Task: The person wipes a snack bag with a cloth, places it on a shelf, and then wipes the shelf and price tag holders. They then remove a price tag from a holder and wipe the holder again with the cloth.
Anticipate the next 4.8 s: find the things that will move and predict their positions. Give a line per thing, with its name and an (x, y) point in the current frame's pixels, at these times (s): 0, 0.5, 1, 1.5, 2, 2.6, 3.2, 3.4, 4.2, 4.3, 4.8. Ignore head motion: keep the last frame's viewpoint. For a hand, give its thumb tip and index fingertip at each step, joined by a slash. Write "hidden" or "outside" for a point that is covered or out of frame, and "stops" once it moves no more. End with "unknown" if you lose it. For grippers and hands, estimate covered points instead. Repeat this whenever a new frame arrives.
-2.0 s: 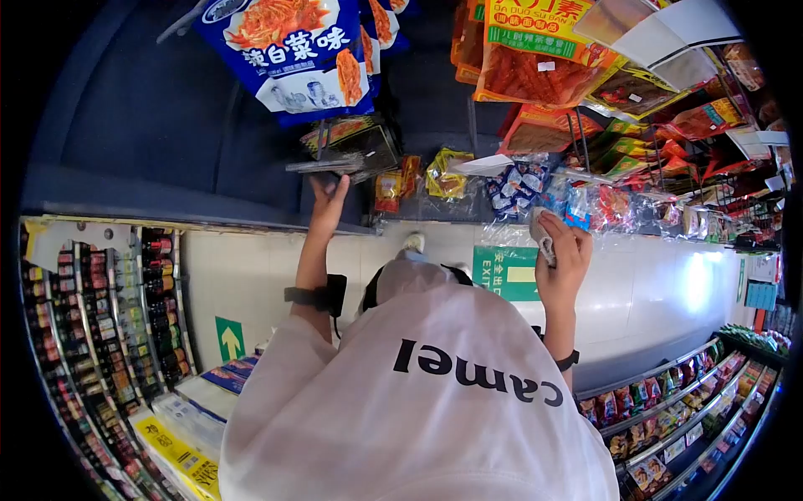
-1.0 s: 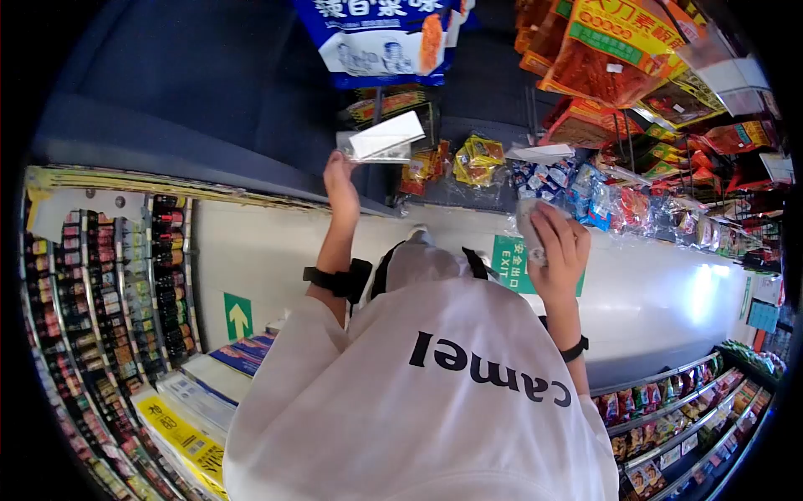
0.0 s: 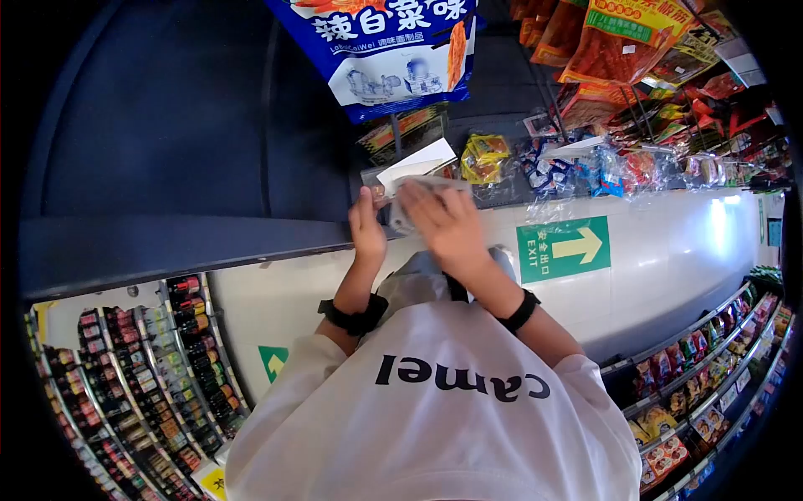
gray cloth: (424, 204) (450, 202) (405, 246) (131, 294) (305, 245) (100, 284) (301, 249) (345, 251) (418, 246) (421, 246) (403, 247)
left hand: (359, 187)/(379, 183) (357, 185)/(392, 177) (408, 251)/(401, 231) (200, 341)/(160, 348) (333, 267)/(301, 270) (184, 297)/(112, 317) (295, 282)/(289, 271) (346, 271)/(336, 263) (368, 254)/(364, 235) (348, 264)/(321, 244) (359, 266)/(340, 236)
right hand: (422, 219)/(406, 189) (467, 215)/(444, 187) (409, 252)/(379, 254) (155, 313)/(117, 329) (307, 265)/(285, 265) (141, 289)/(93, 329) (318, 247)/(285, 268) (357, 248)/(331, 259) (442, 252)/(418, 234) (444, 252)/(419, 235) (427, 248)/(400, 237)

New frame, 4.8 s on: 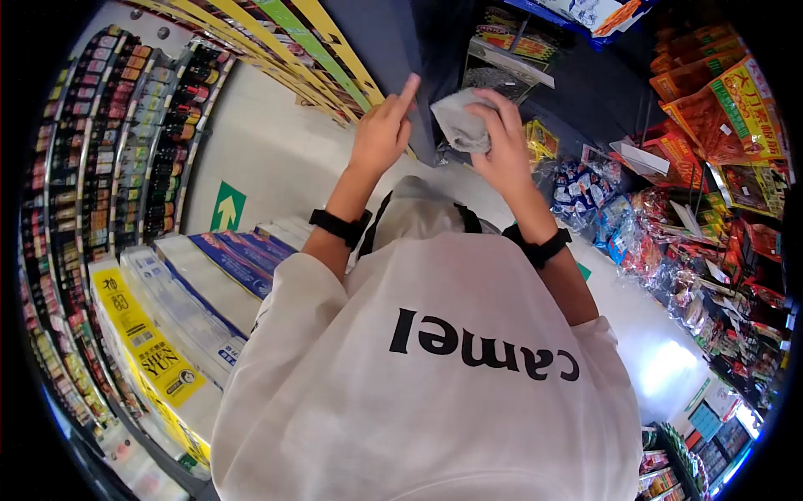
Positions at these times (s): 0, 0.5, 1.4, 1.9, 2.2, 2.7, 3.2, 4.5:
gray cloth: (463, 119) (422, 95) (429, 98) (427, 100) (423, 75) (419, 68) (487, 148) (563, 112)
left hand: (403, 115)/(413, 73) (414, 123)/(413, 90) (419, 134)/(422, 87) (420, 140)/(419, 91) (426, 121)/(417, 68) (428, 108)/(406, 58) (469, 112)/(460, 78) (466, 57)/(478, 66)
right hand: (480, 138)/(471, 105) (430, 114)/(424, 74) (435, 117)/(430, 81) (431, 119)/(429, 83) (430, 99)/(427, 59) (434, 95)/(430, 64) (488, 159)/(503, 136) (550, 127)/(555, 92)

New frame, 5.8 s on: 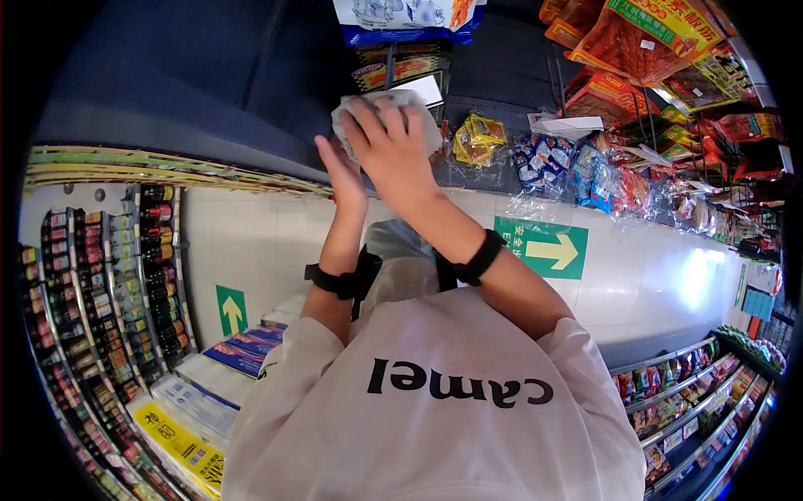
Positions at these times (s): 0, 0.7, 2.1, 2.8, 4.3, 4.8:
gray cloth: (391, 123) (422, 145) (399, 127) (571, 170) (529, 157) (533, 161)
left hand: (313, 136)/(337, 114) (335, 126)/(367, 120) (356, 128)/(368, 117) (521, 116)/(529, 106) (524, 110)/(536, 128) (522, 116)/(529, 122)
right hand: (359, 142)/(346, 111) (413, 164)/(406, 132) (395, 146)/(377, 122) (564, 191)/(586, 153) (525, 177)/(543, 137) (538, 179)/(551, 146)

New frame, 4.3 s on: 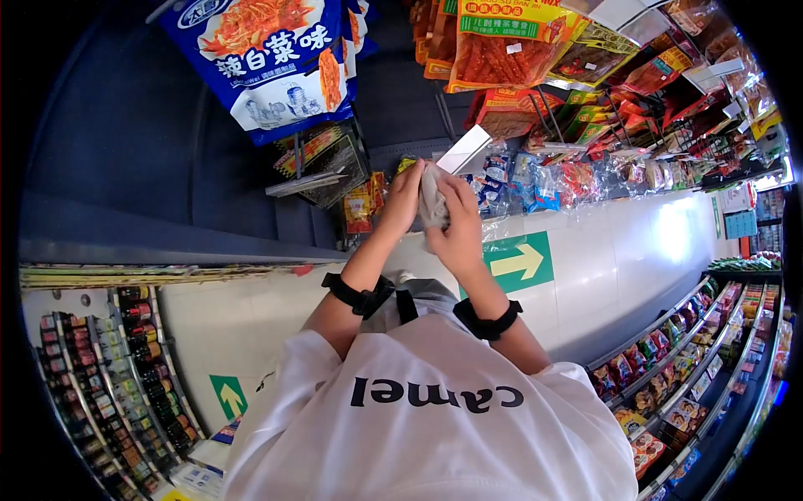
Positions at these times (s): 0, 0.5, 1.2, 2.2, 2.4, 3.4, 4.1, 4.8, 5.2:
gray cloth: (432, 197) (436, 200) (441, 224) (600, 151) (663, 113) (687, 53) (673, 125) (663, 157) (662, 158)
red and yellow price tag with white back: (627, 13) (627, 13) (627, 13) (627, 13) (627, 13) outside (618, 1) (641, 65) (632, 52)
left hand: (417, 156)/(436, 166) (419, 161)/(431, 162) (428, 245)/(422, 203) (549, 148)/(546, 125) (533, 77)/(528, 39) unknown
right hand: (435, 215)/(438, 175) (446, 213)/(448, 180) (436, 229)/(458, 206) (591, 159)/(611, 132) (665, 115)/(689, 69) unknown

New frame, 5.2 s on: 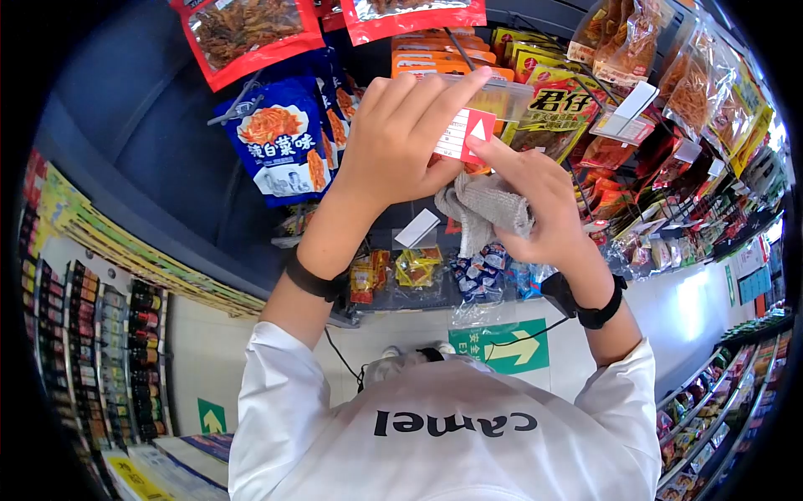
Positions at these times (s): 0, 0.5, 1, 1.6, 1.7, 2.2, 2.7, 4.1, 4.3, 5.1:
gray cloth: (484, 208) (505, 188) (498, 195) (504, 161) (504, 162) (516, 147) (511, 130) (496, 86) (488, 83) (509, 116)
red and yellow price tag with white back: (463, 134) (477, 108) (492, 150) (491, 112) (491, 113) (497, 100) (491, 83) (453, 65) (442, 68) (471, 69)
left hand: (464, 140)/(483, 67) (452, 121)/(477, 82) (501, 166)/(495, 143) (436, 109)/(442, 80) (437, 109)/(439, 78) (444, 118)/(444, 78) (441, 110)/(445, 75) (441, 119)/(432, 79) stops
right hand: (501, 214)/(473, 143) (513, 187)/(520, 128) (497, 190)/(508, 125) (525, 165)/(522, 123) (529, 165)/(521, 122) (544, 154)/(526, 110) (527, 137)/(516, 90) (508, 94)/(482, 55) (498, 94)/(469, 60) (522, 126)/(506, 53)

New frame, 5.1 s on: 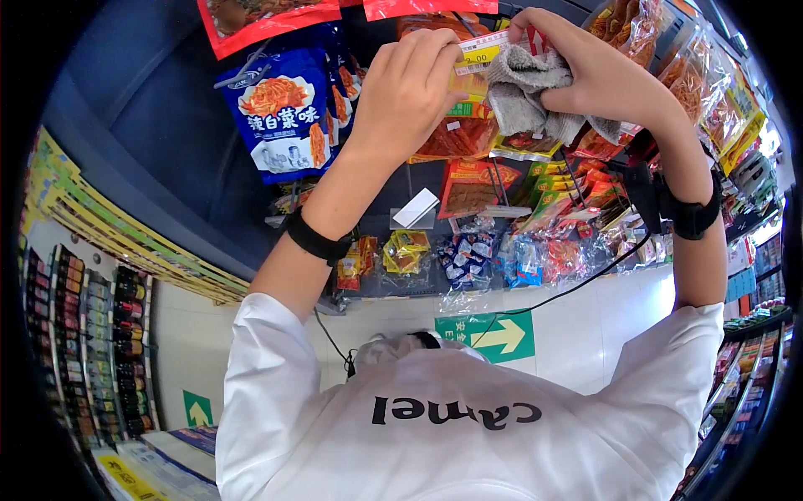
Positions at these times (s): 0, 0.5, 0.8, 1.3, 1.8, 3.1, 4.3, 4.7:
gray cloth: (529, 93) (531, 98) (530, 110) (541, 109) (552, 97) (520, 128) stops
red and yellow price tag with white back: (492, 49) (496, 51) (497, 51) (500, 51) (504, 51) (502, 51) (503, 64) (502, 76)
left hand: (455, 92)/(457, 53) (461, 90)/(467, 70) (481, 92)/(508, 48) (464, 90)/(507, 59) (456, 92)/(509, 60) (449, 94)/(502, 60) (452, 82)/(497, 64) (452, 82)/(490, 68)
right hand: (543, 102)/(528, 36) (545, 107)/(526, 44) (555, 104)/(512, 38) (571, 110)/(539, 44) (567, 104)/(549, 57) (536, 139)/(534, 66) (540, 132)/(537, 72) (537, 138)/(532, 72)

